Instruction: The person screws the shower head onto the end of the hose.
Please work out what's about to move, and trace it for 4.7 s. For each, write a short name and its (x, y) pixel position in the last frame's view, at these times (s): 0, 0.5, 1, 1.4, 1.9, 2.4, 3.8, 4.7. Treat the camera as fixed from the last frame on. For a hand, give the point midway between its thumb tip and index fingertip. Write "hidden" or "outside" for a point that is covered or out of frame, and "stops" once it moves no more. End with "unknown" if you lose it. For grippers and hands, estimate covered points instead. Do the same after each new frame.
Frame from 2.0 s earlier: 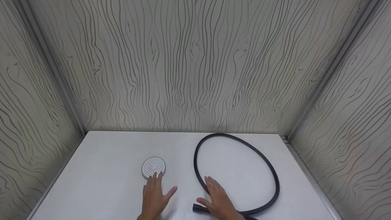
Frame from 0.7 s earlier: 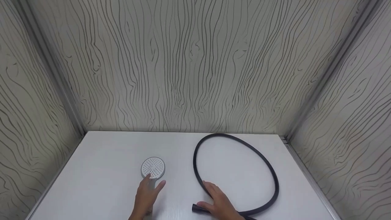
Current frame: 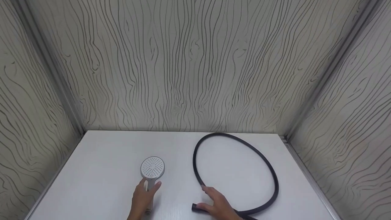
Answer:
chrome shower head: (153, 170) (153, 170) (153, 170) (153, 170) (152, 170) (151, 170) (150, 168) (147, 162)
left hand: (157, 185) (156, 188) (156, 190) (156, 193) (156, 197) (159, 198) (162, 191) (165, 183)
right hand: (204, 199) (203, 204) (201, 208) (200, 210) (201, 211) (201, 215) (200, 210) (202, 200)

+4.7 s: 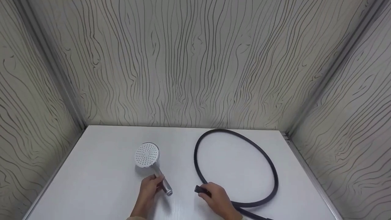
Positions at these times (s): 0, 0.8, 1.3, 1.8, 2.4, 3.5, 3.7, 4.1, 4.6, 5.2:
left hand: (166, 179) (170, 175) (173, 173) (173, 174) (171, 173) (177, 173) (177, 173) (177, 173) (177, 176) (175, 177)

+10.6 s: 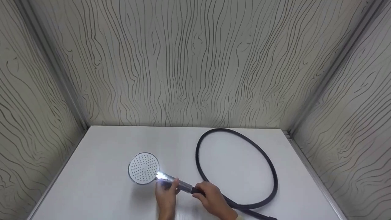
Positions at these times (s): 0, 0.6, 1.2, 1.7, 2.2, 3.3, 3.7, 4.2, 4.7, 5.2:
chrome shower head: (147, 170) (146, 170) (148, 169) (148, 170) (149, 168) (149, 169) (148, 170) (149, 173) (149, 176) (150, 178)
left hand: (178, 182) (177, 184) (180, 182) (179, 182) (180, 182) (178, 183) (176, 184) (177, 187) (177, 191) (179, 196)
right hand: (197, 197) (197, 200) (197, 198) (198, 196) (197, 196) (197, 199) (196, 201) (195, 203) (195, 205) (195, 207)

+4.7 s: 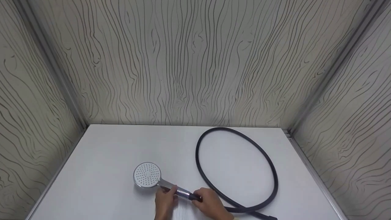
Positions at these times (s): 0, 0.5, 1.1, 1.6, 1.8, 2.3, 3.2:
left hand: (178, 191) (180, 196) (180, 198) (179, 200) stops

